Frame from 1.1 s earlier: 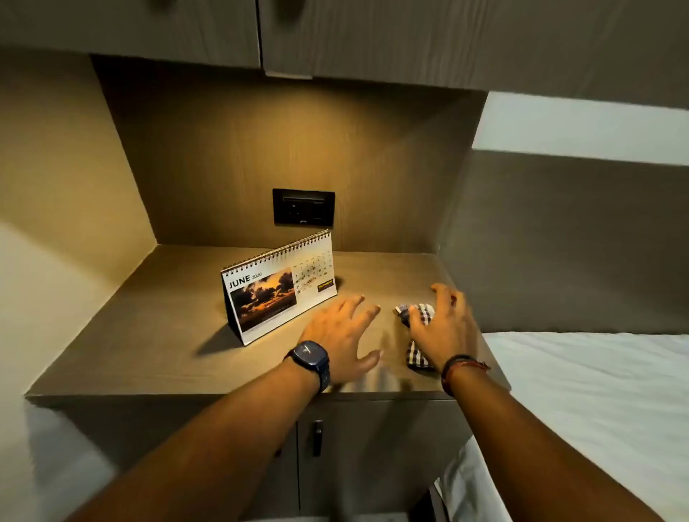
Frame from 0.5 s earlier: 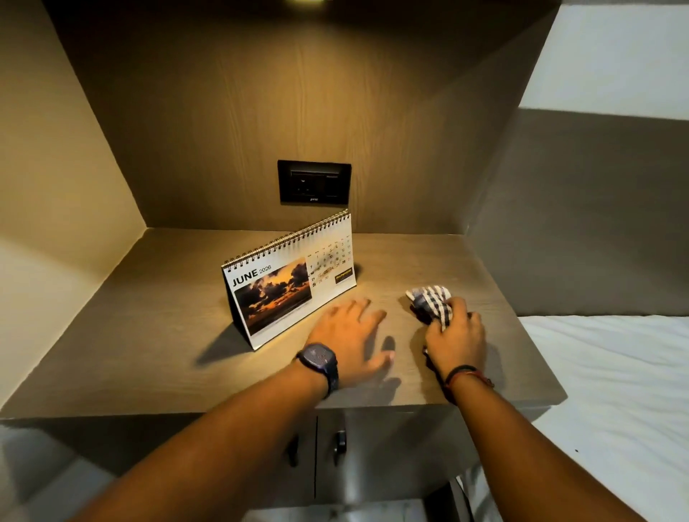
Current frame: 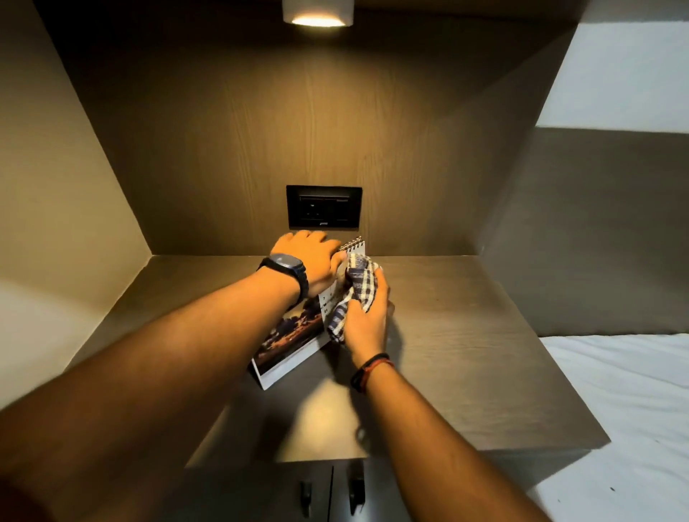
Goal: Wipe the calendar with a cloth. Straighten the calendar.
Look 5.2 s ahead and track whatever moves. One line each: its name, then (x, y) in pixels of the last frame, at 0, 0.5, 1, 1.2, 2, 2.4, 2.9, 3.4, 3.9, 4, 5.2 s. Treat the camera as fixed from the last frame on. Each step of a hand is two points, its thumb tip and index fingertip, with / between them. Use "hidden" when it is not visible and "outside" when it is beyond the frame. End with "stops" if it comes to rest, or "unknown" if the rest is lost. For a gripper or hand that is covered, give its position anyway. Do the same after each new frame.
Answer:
checkered cloth: (353, 293) (343, 296) (319, 316) (315, 330) (317, 330) (322, 327) (333, 311) (325, 310) (307, 332) (313, 334) (473, 344)
left hand: (343, 250)/(337, 240) (338, 251)/(338, 243) (338, 250)/(338, 238) (340, 253)/(338, 238) (341, 255)/(340, 237) (340, 255)/(341, 235) (339, 256)/(340, 235) (336, 256)/(338, 234) (336, 257)/(337, 233) (338, 258)/(336, 232) (450, 391)/(422, 332)
right hand: (357, 300)/(374, 267) (347, 300)/(361, 274) (325, 320)/(338, 285) (323, 337)/(335, 299) (326, 335)/(335, 300) (335, 330)/(335, 295) (342, 318)/(349, 285) (332, 317)/(343, 282) (318, 332)/(319, 290) (325, 336)/(320, 297) (451, 351)/(472, 315)

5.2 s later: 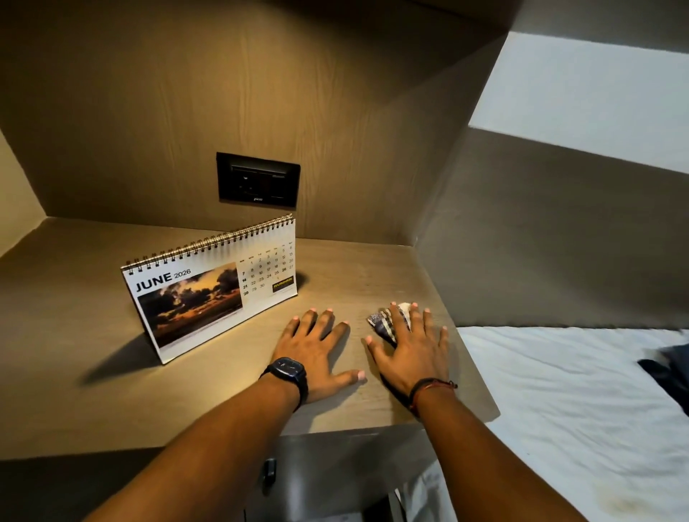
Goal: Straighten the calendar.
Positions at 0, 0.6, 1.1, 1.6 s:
spiral-bound desk calendar: (219, 288) (219, 288) (197, 259) (182, 247)
checkered cloth: (392, 327) (407, 340) stops
left hand: (365, 371)/(346, 315) (227, 278)/(133, 247) (169, 234)/(107, 225) (169, 228)/(102, 203)
right hand: (371, 334)/(396, 300) (267, 227)/(305, 219) (255, 220)/(276, 226) (241, 230)/(283, 227)

